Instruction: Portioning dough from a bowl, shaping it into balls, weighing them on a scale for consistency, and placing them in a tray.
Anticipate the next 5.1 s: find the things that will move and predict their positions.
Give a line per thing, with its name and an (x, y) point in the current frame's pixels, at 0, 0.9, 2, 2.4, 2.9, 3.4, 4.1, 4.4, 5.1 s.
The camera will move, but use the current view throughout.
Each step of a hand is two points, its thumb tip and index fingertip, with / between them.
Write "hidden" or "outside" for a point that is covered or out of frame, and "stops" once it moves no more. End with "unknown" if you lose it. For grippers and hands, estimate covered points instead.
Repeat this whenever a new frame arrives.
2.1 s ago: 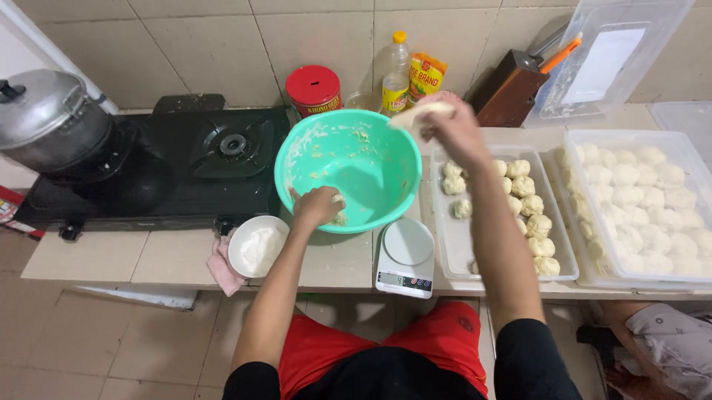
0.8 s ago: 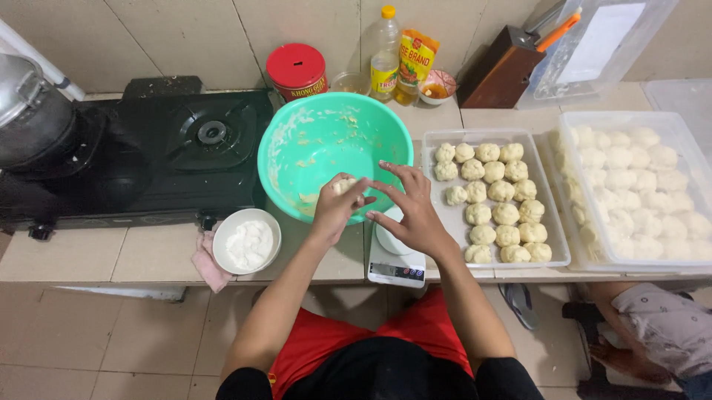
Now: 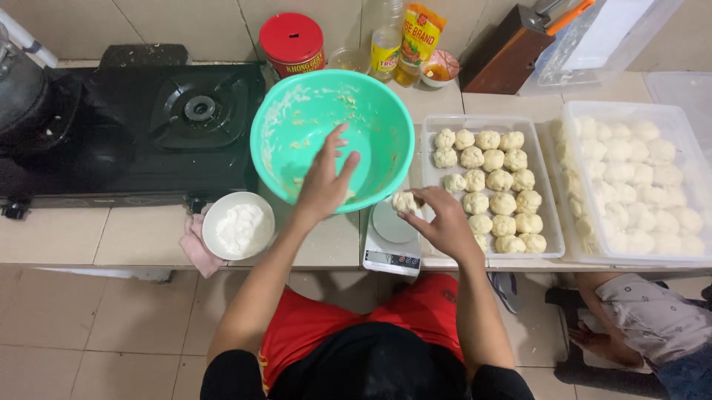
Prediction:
small dough ball: (405, 202) (404, 222) (404, 222) (404, 222) (404, 222) (404, 222) (404, 220) (402, 224) (397, 215)
left hand: (355, 153)/(345, 126) (329, 152)/(320, 152) (327, 156)/(317, 158) (326, 156)/(314, 158) (327, 157)/(316, 159) (327, 163)/(316, 165) (333, 166)/(324, 162) (340, 173)/(333, 165) (331, 173)/(329, 168)
right hand: (402, 215)/(408, 194) (358, 161)/(393, 162) (385, 158)/(388, 146) (380, 159)/(393, 151) (375, 169)/(400, 170) (405, 192)/(407, 187) (408, 227)/(413, 223) (404, 236)/(400, 213) (393, 193)/(394, 181)

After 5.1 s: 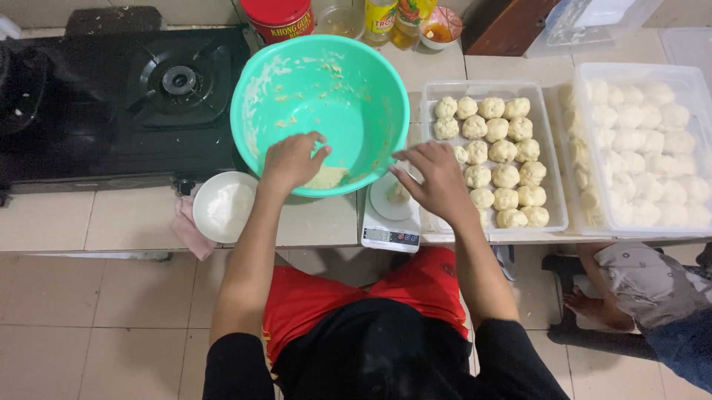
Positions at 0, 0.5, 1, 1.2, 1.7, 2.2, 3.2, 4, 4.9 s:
soft lump of raw dough: (325, 178) (314, 178) (315, 180) (315, 179) (310, 177) (319, 177) stops
left hand: (325, 150)/(323, 144) (316, 158)/(310, 153) (313, 163)/(315, 159) (319, 175)/(320, 158) (334, 168)/(320, 157) (338, 169)/(326, 159) (335, 179)/(331, 166) (337, 184)/(328, 164) (338, 177)/(331, 161)
right hand: (392, 171)/(393, 158) (340, 177)/(337, 169) (330, 180)/(334, 176) (329, 176)/(339, 175) (325, 154)/(329, 152) (361, 126)/(356, 121) (405, 177)/(402, 169) (335, 170)/(340, 171) (412, 187)/(406, 181)

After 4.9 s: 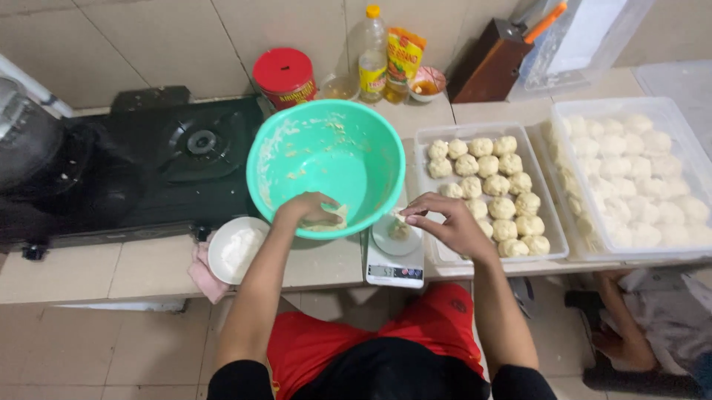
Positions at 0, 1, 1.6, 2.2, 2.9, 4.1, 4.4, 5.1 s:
left hand: (343, 219)/(336, 205) (340, 217)/(334, 203) (333, 197)/(332, 188) (334, 203)/(334, 196) stops
right hand: (406, 221)/(401, 216) (407, 238)/(408, 237) (410, 244)/(408, 239) (406, 245)/(406, 242) (408, 247)/(406, 237) (411, 243)/(407, 231) (408, 242)/(405, 229) (398, 238)/(397, 221)

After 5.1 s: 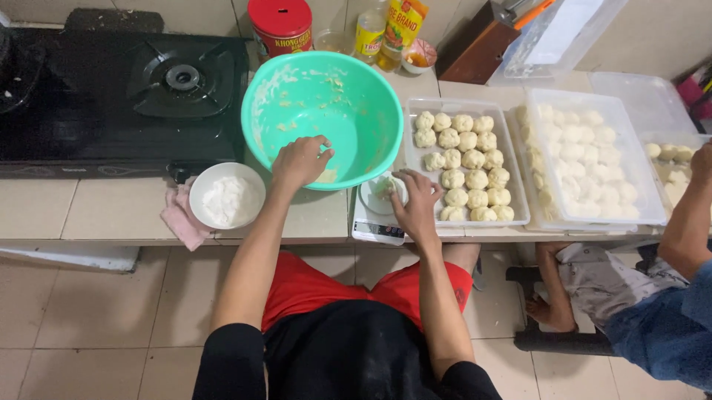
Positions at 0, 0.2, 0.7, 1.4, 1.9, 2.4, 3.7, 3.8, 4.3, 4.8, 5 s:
left hand: (329, 153)/(328, 148) (322, 153)/(325, 149) (304, 134)/(304, 122) (311, 156)/(320, 143) (341, 162)/(329, 154) (337, 156)/(330, 144) (331, 157)/(324, 147) (321, 158)/(320, 148) (311, 160)/(319, 159) (320, 165)/(324, 164) (326, 169)/(322, 160)
right hand: (393, 191)/(393, 175) (392, 159)/(388, 153) (334, 185)/(338, 180) (329, 177)/(323, 171) (344, 149)/(339, 148) (416, 177)/(410, 162) (413, 178)/(411, 176) (415, 175)/(412, 172) (351, 175)/(345, 171) (336, 180)/(333, 173) (333, 185)/(332, 174)

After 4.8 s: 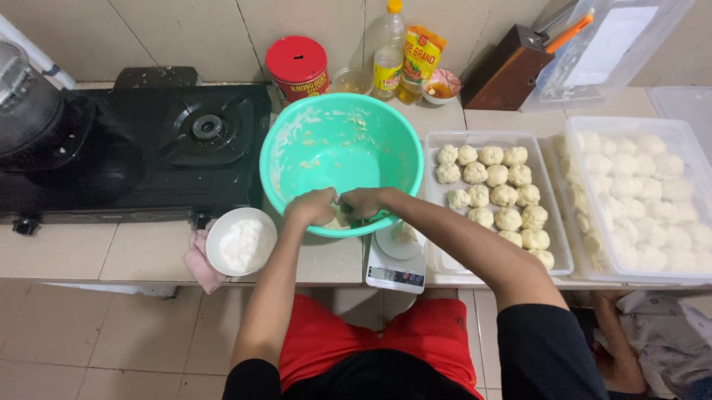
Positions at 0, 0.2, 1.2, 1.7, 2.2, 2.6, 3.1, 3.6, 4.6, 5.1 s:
left hand: (326, 211)/(333, 207) (334, 214)/(333, 202) (344, 209)/(334, 195) (346, 211)/(339, 200) (345, 212)/(338, 199) (324, 213)/(333, 202) (323, 218)/(336, 205) (349, 206)/(339, 196) (343, 208)/(335, 195) (342, 208)/(335, 195)
right hand: (346, 224)/(344, 214) (343, 228)/(344, 215) (366, 170)/(362, 173) (413, 238)/(418, 236) (407, 233)/(420, 233) (371, 195)/(375, 193) (345, 221)/(343, 213) (349, 199)/(349, 199) (405, 232)/(405, 228) (417, 225)/(415, 220)

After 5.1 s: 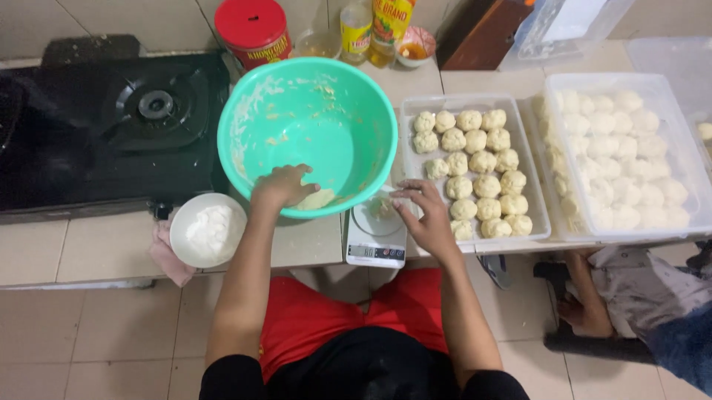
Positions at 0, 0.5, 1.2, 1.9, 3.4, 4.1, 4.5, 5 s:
left hand: (316, 185)/(309, 172) (311, 193)/(313, 186) (304, 193)/(311, 185) (302, 198)/(310, 178) (315, 191)/(304, 171) (318, 180)/(308, 164) stops
right hand: (395, 201)/(393, 196) (394, 205)/(393, 200) (341, 181)/(337, 174) (323, 200)/(327, 192) (383, 208)/(384, 204) (403, 203)/(400, 199) (373, 175)/(369, 167) (370, 212)/(378, 186)

